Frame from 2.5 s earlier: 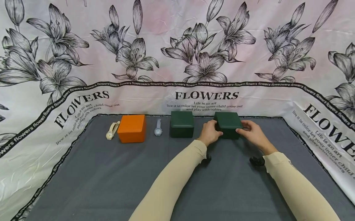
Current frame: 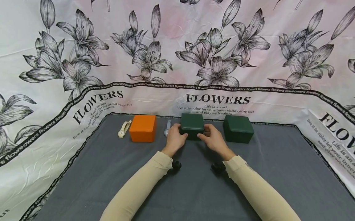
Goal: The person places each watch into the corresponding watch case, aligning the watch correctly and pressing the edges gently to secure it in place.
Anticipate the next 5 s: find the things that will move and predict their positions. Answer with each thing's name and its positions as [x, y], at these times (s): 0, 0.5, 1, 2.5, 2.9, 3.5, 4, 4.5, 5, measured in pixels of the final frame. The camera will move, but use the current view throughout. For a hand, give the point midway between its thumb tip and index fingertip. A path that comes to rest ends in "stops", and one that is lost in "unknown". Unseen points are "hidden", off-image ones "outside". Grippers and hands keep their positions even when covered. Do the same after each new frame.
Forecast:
dark green watch box: [192, 126] [192, 127] [194, 132] [196, 147] stops
left hand: [187, 129] [187, 129] [188, 137] [188, 154] stops
right hand: [204, 129] [204, 128] [206, 137] [209, 151] [207, 152] [206, 151] [205, 148] [206, 144] [206, 149]

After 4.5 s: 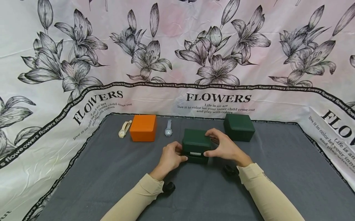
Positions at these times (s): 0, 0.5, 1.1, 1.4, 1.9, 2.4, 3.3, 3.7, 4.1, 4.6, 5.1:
right hand: [207, 143] [207, 148] [207, 151] [207, 149] [207, 143] [207, 134] [209, 118] [210, 118] [213, 133] [201, 146] [198, 148]

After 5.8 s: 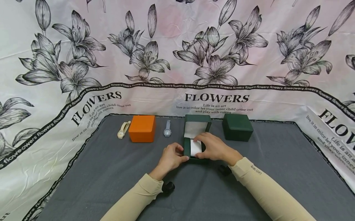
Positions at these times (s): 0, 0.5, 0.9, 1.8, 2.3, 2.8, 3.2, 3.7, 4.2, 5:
blue-gray wristwatch: [167, 132] [167, 132] [167, 132] [168, 131] [168, 132] [170, 135] [173, 137] [181, 141] [186, 145] [190, 152]
left hand: [189, 154] [188, 154] [187, 151] [174, 132] [173, 132] [174, 134] [178, 137] [183, 141] [188, 144] [192, 151]
right hand: [197, 148] [197, 146] [199, 144] [203, 146] stops

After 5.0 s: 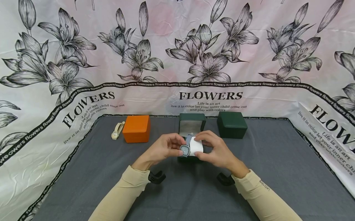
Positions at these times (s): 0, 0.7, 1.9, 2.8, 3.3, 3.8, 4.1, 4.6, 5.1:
right hand: [197, 147] [197, 144] [197, 146] [197, 145] [199, 141] [199, 142] [199, 142] [199, 141] [202, 139]

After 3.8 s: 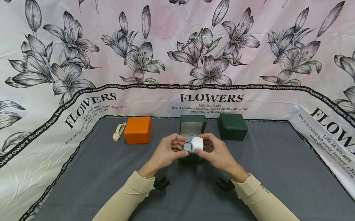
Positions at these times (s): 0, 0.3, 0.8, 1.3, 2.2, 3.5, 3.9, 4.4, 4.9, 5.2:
blue-gray wristwatch: [188, 147] [188, 147] [189, 146] [190, 146] [190, 154] [190, 154] [193, 154] [193, 153] [193, 151] [190, 151]

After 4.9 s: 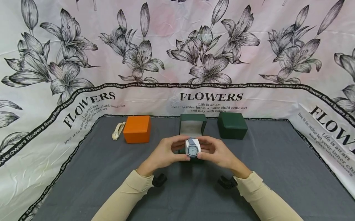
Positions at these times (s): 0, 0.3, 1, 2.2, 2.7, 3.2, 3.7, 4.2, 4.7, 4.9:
blue-gray wristwatch: [192, 150] [190, 150] [190, 153] [191, 150] [190, 148] [190, 147] [191, 146] [192, 145] [193, 143] [193, 142]

